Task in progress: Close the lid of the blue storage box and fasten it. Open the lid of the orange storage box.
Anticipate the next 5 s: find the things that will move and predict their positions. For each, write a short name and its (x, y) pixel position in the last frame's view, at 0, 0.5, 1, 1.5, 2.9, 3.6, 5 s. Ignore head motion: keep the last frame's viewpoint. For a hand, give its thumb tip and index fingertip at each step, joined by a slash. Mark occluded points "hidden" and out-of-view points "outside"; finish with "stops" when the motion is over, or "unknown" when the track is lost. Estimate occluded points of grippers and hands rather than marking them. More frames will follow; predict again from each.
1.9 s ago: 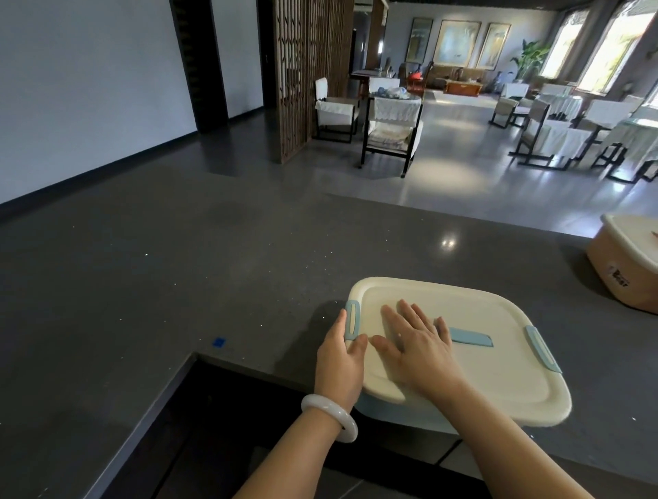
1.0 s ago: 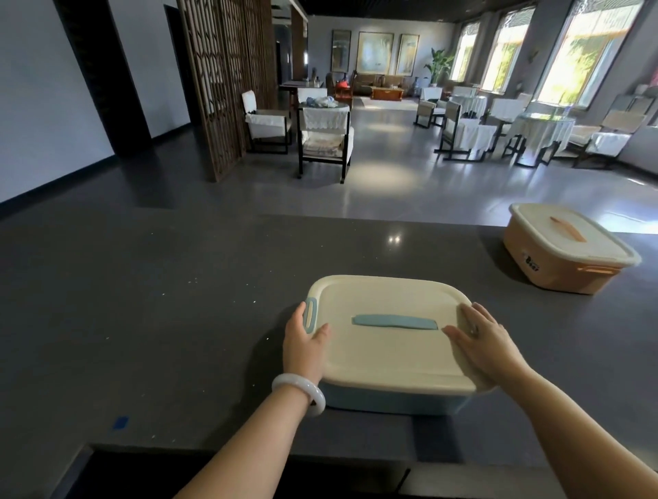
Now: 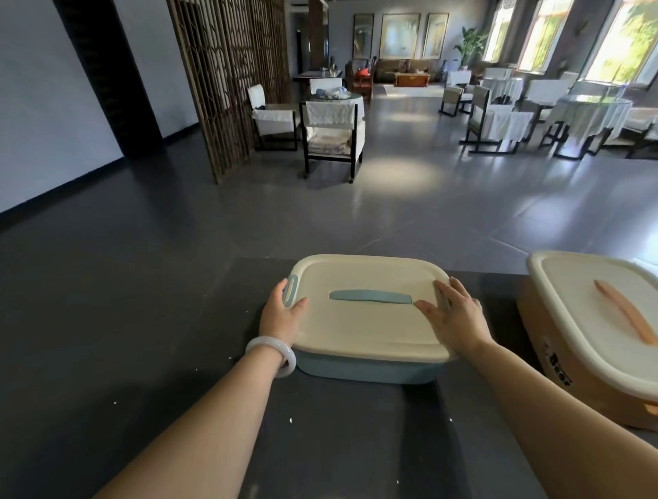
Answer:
orange storage box: (594, 352) (594, 352) (594, 352) (611, 356) outside outside outside
cream lid with orange handle: (612, 314) (612, 314) (612, 314) (651, 324) outside outside outside
left hand: (306, 298)/(286, 279) (308, 289)/(288, 272) (426, 315)/(416, 294) (600, 327)/(546, 301) outside outside outside
right hand: (419, 298)/(437, 281) (418, 288)/(436, 272) (490, 321)/(507, 299) outside outside outside outside

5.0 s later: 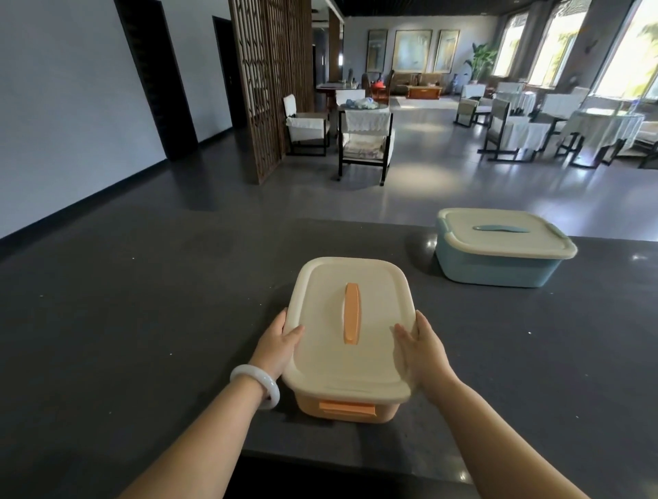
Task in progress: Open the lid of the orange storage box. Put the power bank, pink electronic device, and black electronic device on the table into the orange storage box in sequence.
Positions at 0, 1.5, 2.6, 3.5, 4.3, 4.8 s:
orange storage box: (350, 350) (354, 335) stops
cream lid with orange handle: (352, 322) (497, 368) (488, 357) stops
left hand: (304, 323)/(299, 307) (458, 367)/(428, 350) (443, 300)/(430, 284) outside outside outside
right hand: (397, 322)/(401, 319) (537, 377)/(554, 365) (463, 294)/(462, 268) (86, 432)/(57, 405) outside outside

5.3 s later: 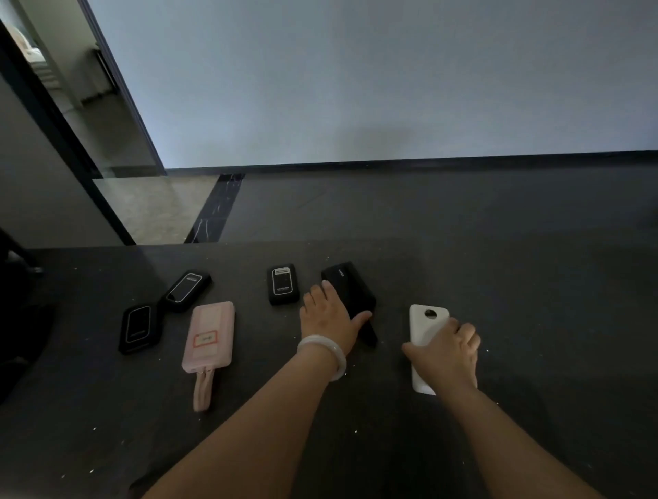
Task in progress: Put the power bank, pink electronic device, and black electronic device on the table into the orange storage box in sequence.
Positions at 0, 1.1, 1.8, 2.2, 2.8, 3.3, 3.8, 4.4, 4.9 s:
white power bank with round display: (429, 346) (468, 423) hidden hidden hidden hidden hidden hidden hidden
glossy black power bank with strap: (349, 290) (364, 370) outside hidden hidden hidden hidden hidden hidden
left hand: (368, 311)/(322, 278) (389, 403)/(339, 365) outside unknown
right hand: (402, 344)/(451, 323) (433, 414)/(495, 387) unknown

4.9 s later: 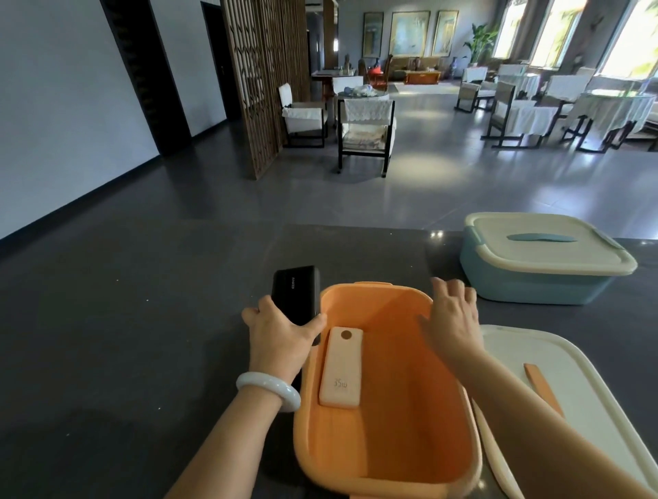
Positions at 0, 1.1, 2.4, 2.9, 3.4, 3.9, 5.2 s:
glossy black power bank with strap: (296, 299) (399, 352) (401, 360) (403, 367) stops
left hand: (325, 317)/(283, 302) (409, 359)/(390, 339) (409, 367)/(360, 366) (395, 359)/(381, 323) (298, 323)/(283, 293) outside unknown
right hand: (425, 311)/(436, 277) (425, 324)/(424, 307) (425, 319)/(423, 310) (424, 318)/(429, 304) (326, 318)/(318, 281) outside/(54, 471) unknown

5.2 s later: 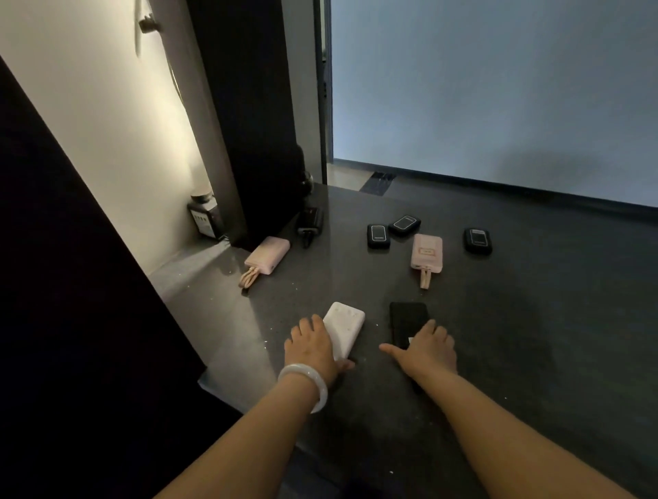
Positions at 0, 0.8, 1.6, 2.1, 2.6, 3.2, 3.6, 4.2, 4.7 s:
white power bank with cable loop: (340, 329) (398, 340) hidden hidden hidden hidden hidden hidden hidden
black power bank with white label: (410, 326) (467, 354) hidden hidden hidden hidden hidden hidden hidden
left hand: (353, 364)/(315, 312) (409, 371)/(381, 321) outside unknown
right hand: (380, 341)/(437, 318) (447, 363)/(501, 357) unknown

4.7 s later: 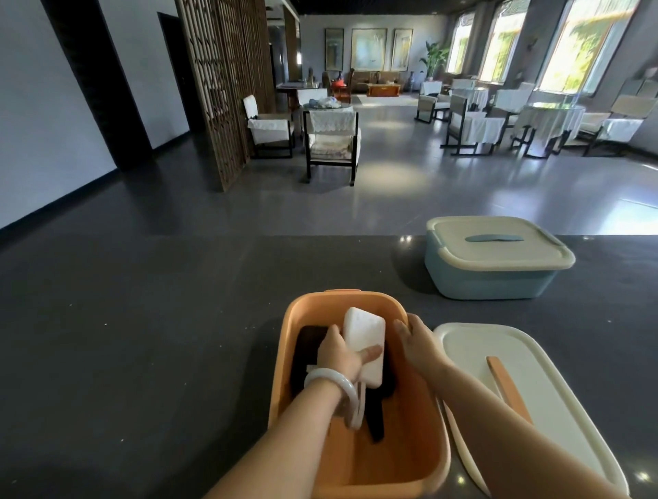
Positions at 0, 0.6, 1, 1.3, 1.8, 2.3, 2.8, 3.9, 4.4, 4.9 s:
white power bank with cable loop: (364, 346) (374, 347) (374, 354) (373, 355) (373, 355) (368, 370) (368, 370) hidden hidden hidden
left hand: (382, 342)/(349, 329) (378, 346)/(371, 339) (369, 353)/(351, 330) (368, 355)/(349, 330) (367, 346)/(355, 324) (367, 343)/(350, 316) (247, 341)/(236, 310) unknown
right hand: (395, 319)/(397, 317) (396, 318)/(395, 318) (396, 321)/(396, 318) (395, 321)/(396, 317) (395, 322)/(396, 319) (393, 327)/(401, 322) (274, 323)/(266, 294) unknown

